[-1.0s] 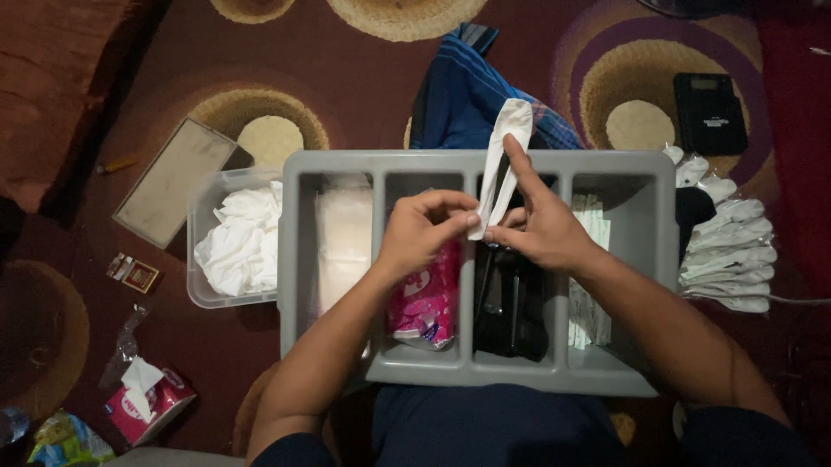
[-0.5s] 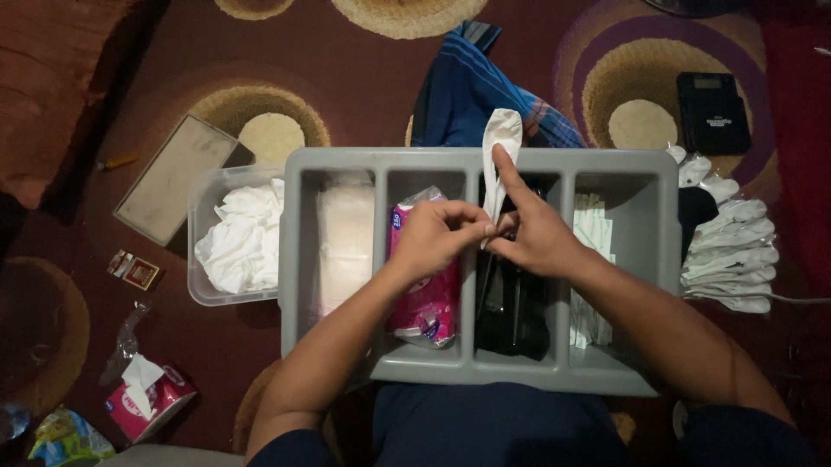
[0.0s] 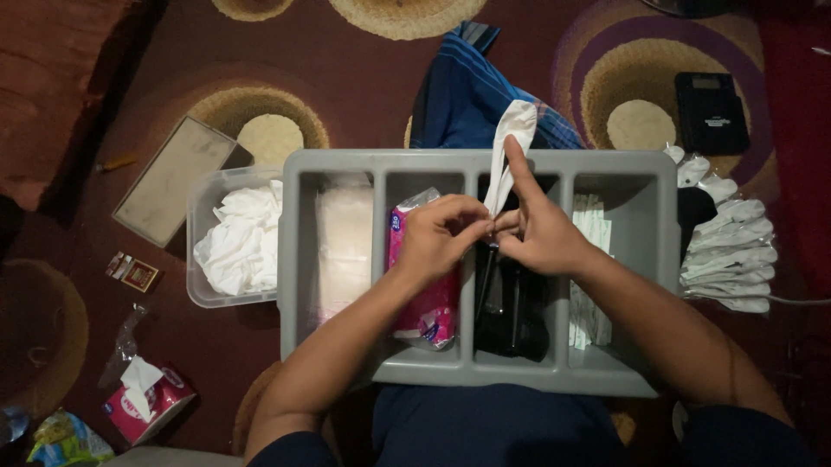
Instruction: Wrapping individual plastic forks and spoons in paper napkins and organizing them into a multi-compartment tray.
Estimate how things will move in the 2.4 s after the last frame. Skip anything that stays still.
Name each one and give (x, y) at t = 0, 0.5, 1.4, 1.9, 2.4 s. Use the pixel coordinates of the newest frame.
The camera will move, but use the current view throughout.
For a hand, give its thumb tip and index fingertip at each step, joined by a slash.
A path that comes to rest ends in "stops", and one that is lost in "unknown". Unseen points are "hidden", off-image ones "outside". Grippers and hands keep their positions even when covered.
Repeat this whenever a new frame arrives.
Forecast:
spoon wrapped in white napkin: (505, 163) (508, 160) (521, 160) (524, 158) (533, 154)
left hand: (494, 227)/(490, 217) (475, 215)/(478, 197) (485, 223)/(488, 214) (496, 226)/(501, 218) (492, 221)/(484, 207)
right hand: (499, 234)/(513, 132) (492, 220)/(523, 137) (498, 210)/(533, 136) (497, 205)/(534, 134) (500, 206)/(548, 134)

